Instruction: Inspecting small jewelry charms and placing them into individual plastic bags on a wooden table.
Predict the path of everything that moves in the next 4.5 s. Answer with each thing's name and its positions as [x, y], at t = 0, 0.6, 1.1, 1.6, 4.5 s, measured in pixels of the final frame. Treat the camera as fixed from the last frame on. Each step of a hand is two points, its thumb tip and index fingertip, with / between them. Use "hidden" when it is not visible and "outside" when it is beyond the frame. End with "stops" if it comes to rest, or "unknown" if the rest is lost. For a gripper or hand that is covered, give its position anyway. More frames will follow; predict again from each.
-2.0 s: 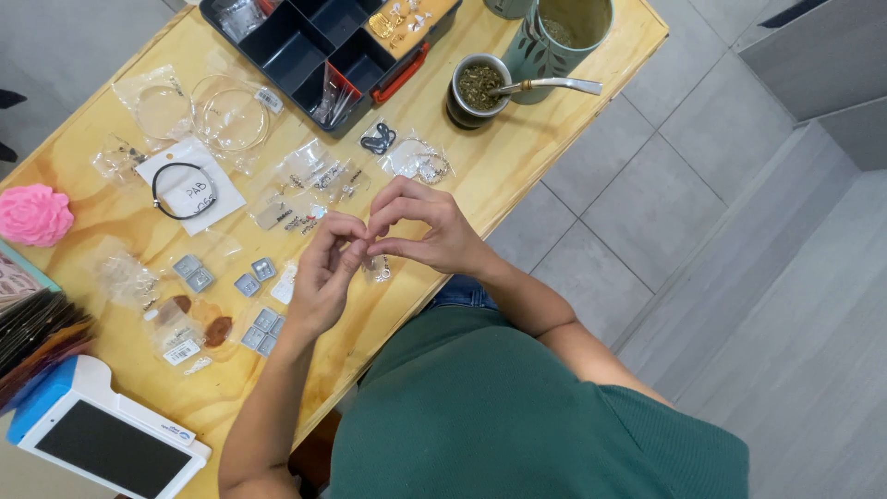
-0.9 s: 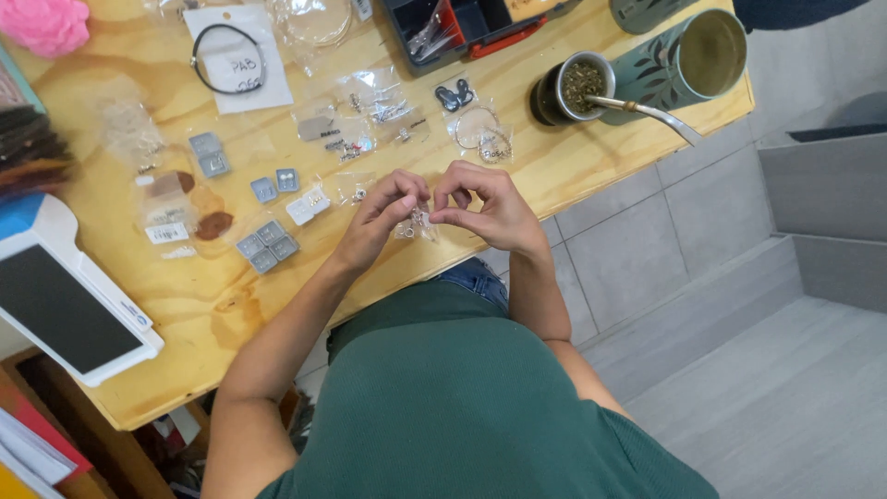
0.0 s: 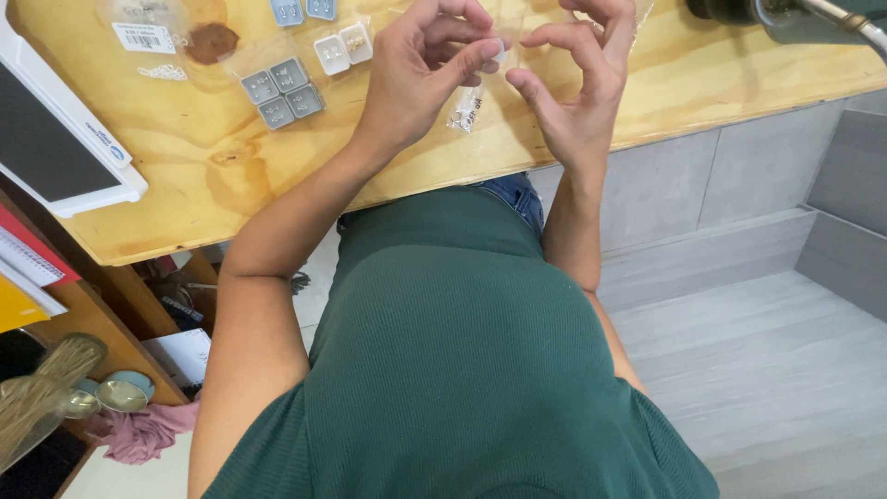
clear plastic bag for hoop earrings: [499, 55] [489, 50] [500, 65] [508, 55] [543, 39]
left hand: [501, 45]/[487, 29] [483, 44]/[475, 26] [503, 47]/[495, 40] [497, 30]/[499, 33] [467, 32]/outside
right hand: [508, 65]/[528, 45] [503, 39]/[512, 31] [516, 48]/[546, 9] [515, 56]/[538, 34] [528, 52]/[540, 25]

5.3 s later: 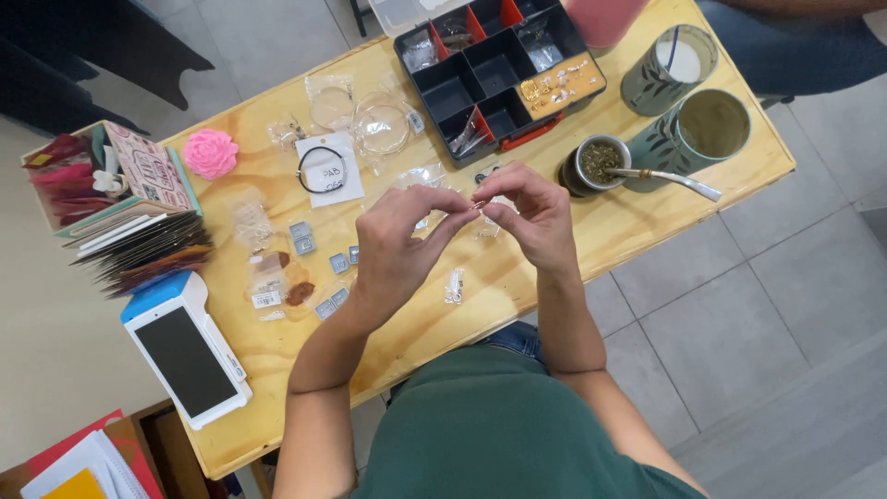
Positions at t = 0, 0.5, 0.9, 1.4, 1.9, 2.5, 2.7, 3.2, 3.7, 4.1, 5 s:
thin silver hoop earring: [473, 207] [454, 199] [444, 202] [451, 206] [460, 211] [478, 213] [477, 219] [478, 224] [450, 189] [477, 210] [494, 218]
thin silver hoop earring: [482, 205] [506, 221] [500, 197] [502, 193] [492, 220] [497, 224] [499, 229] [504, 236] [510, 199] [511, 222] [506, 217]
left hand: [476, 212]/[469, 207] [441, 195]/[434, 196] [446, 185]/[450, 201] [431, 170]/[442, 203] [480, 211]/[479, 208] [497, 227]/[487, 224] [499, 232]/[493, 233] [495, 237]/[495, 236] [441, 195]/[481, 205] [483, 223]/[477, 212] [485, 219]/[482, 208]
right hand: [483, 205]/[480, 190] [494, 224]/[499, 215] [508, 192]/[514, 189] [505, 200]/[512, 194] [494, 216]/[505, 213] [503, 206]/[501, 213] [507, 208]/[507, 217] [511, 214]/[512, 226] [515, 198]/[524, 199] [510, 210]/[525, 207] [502, 215]/[504, 212]

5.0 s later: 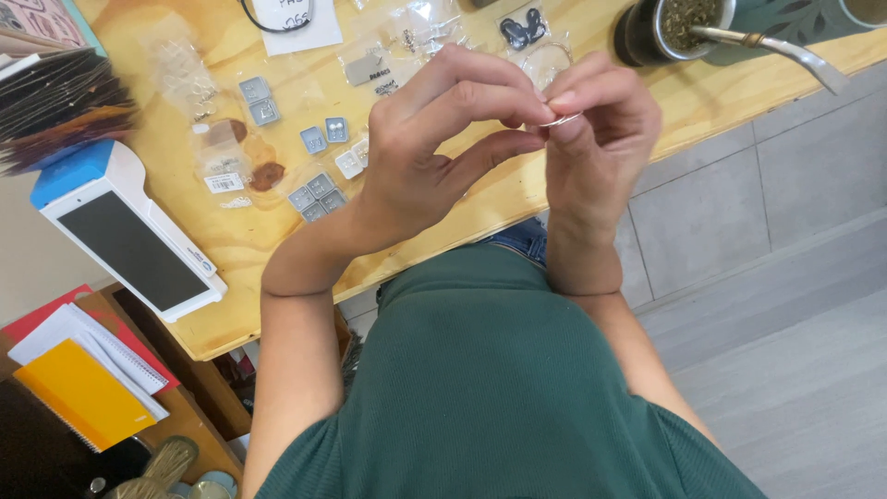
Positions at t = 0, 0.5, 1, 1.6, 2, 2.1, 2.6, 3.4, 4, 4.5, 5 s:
thin silver hoop earring: [549, 123] [523, 112] [510, 113] [554, 145] [571, 154] [569, 154] [573, 149] [567, 148] [548, 122] hidden hidden
thin silver hoop earring: [563, 119] [530, 114] [514, 116] [567, 144] [582, 152] [584, 149] [588, 148] [580, 149] [557, 118] [576, 109] [590, 103]
left hand: [539, 128]/[539, 111] [477, 94]/[510, 100] [472, 76]/[487, 91] [546, 153]/[539, 150] [558, 161]/[550, 155] [560, 165]/[554, 152] [550, 147]/[551, 143] [542, 136]/[545, 147] [547, 133]/[536, 119] unknown
right hand: [560, 118]/[558, 109] [531, 95]/[537, 97] [525, 92]/[529, 95] [572, 131]/[563, 126] [584, 140]/[575, 138] [589, 137]/[579, 136] [590, 133]/[585, 133] [583, 138]/[580, 136] [555, 105]/[565, 104] [543, 150]/[545, 152] [584, 91]/[592, 93]

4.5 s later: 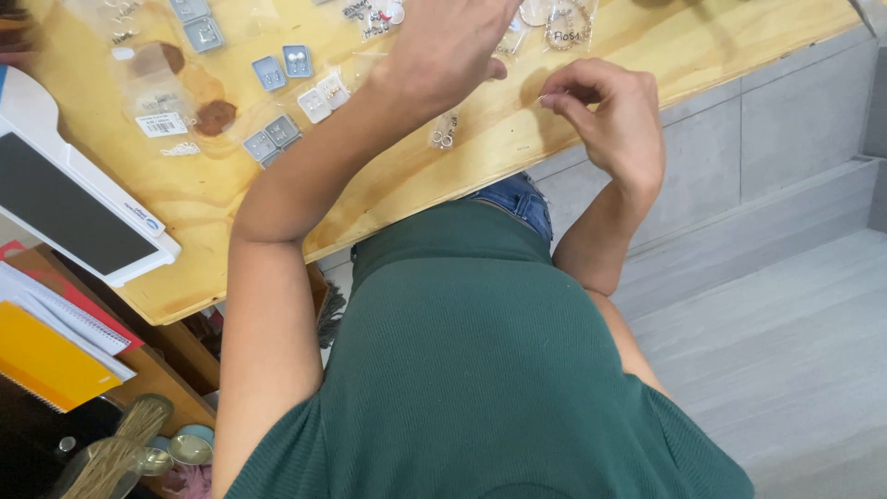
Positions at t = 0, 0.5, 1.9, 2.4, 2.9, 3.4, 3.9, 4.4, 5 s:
clear plastic bag for hoop earrings: hidden outside [535, 65] [511, 43] [494, 21] outside outside outside [513, 22]
thin silver hoop earring: [601, 47] [611, 40] [546, 90] [520, 81] [495, 67] [489, 29] outside hidden hidden
right hand: [545, 96]/[547, 99] [606, 24]/[616, 27] [556, 77]/[554, 70] [514, 64]/[521, 61] [491, 57]/[496, 60] [490, 15]/[497, 26] outside outside [630, 102]/outside

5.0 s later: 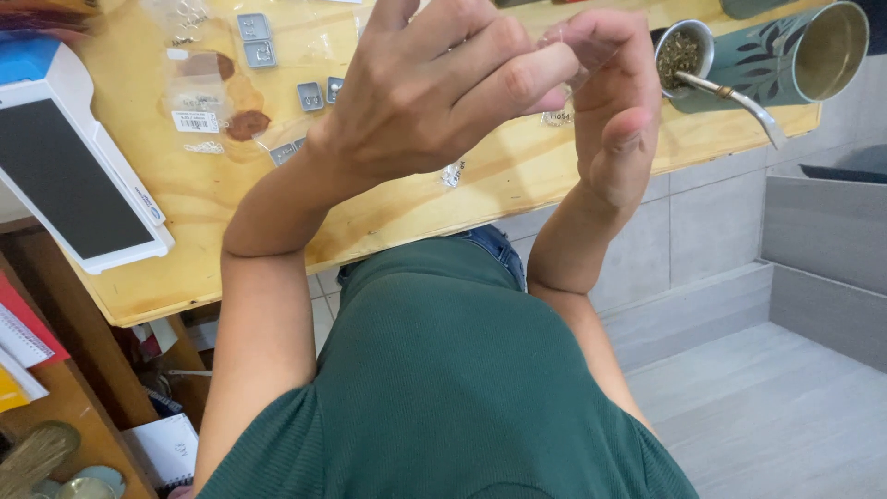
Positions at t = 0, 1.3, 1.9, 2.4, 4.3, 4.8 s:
clear plastic bag for hoop earrings: [557, 67] [571, 118] [631, 69] [604, 63] hidden hidden
left hand: [569, 81]/[556, 57] [554, 68]/[557, 78] [583, 89]/[568, 93] [563, 97]/[529, 33] [257, 131]/[197, 99] [249, 121]/[175, 92]
right hand: [638, 128]/[569, 36] [619, 94]/[534, 82] [626, 114]/[604, 99] [599, 105]/[608, 105] unknown

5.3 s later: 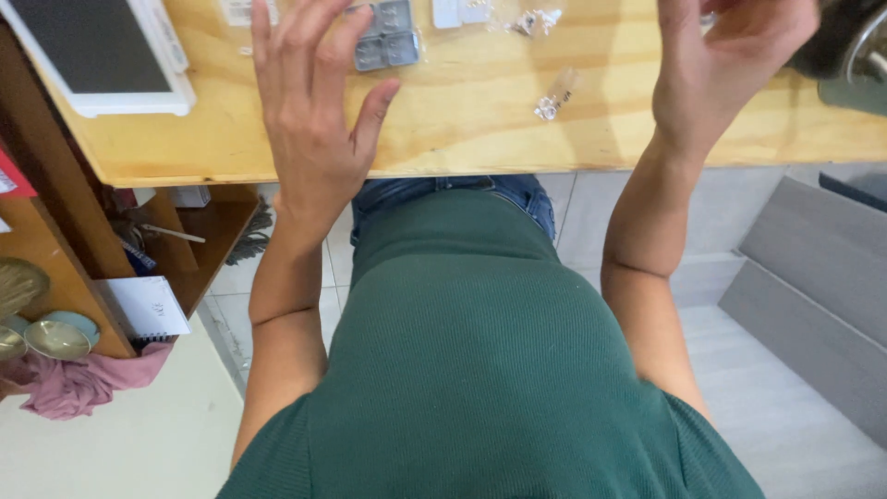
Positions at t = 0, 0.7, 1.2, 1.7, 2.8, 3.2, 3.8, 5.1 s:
small clear bag of silver charms: [554, 97] [585, 103] [646, 93] [568, 72] [590, 13] [655, 17] [632, 100] [600, 78]
left hand: [397, 70]/[367, 10] [540, 80]/[548, 58] [631, 105]/[628, 101] [591, 77]/[593, 74] [588, 13]/[586, 12] [614, 13]/[611, 15] [635, 69]/[659, 59] [600, 99]/[594, 103]
right hand: outside/[694, 14] [607, 89]/[629, 87] [681, 84]/[735, 61] [563, 88]/[584, 57] outside unknown

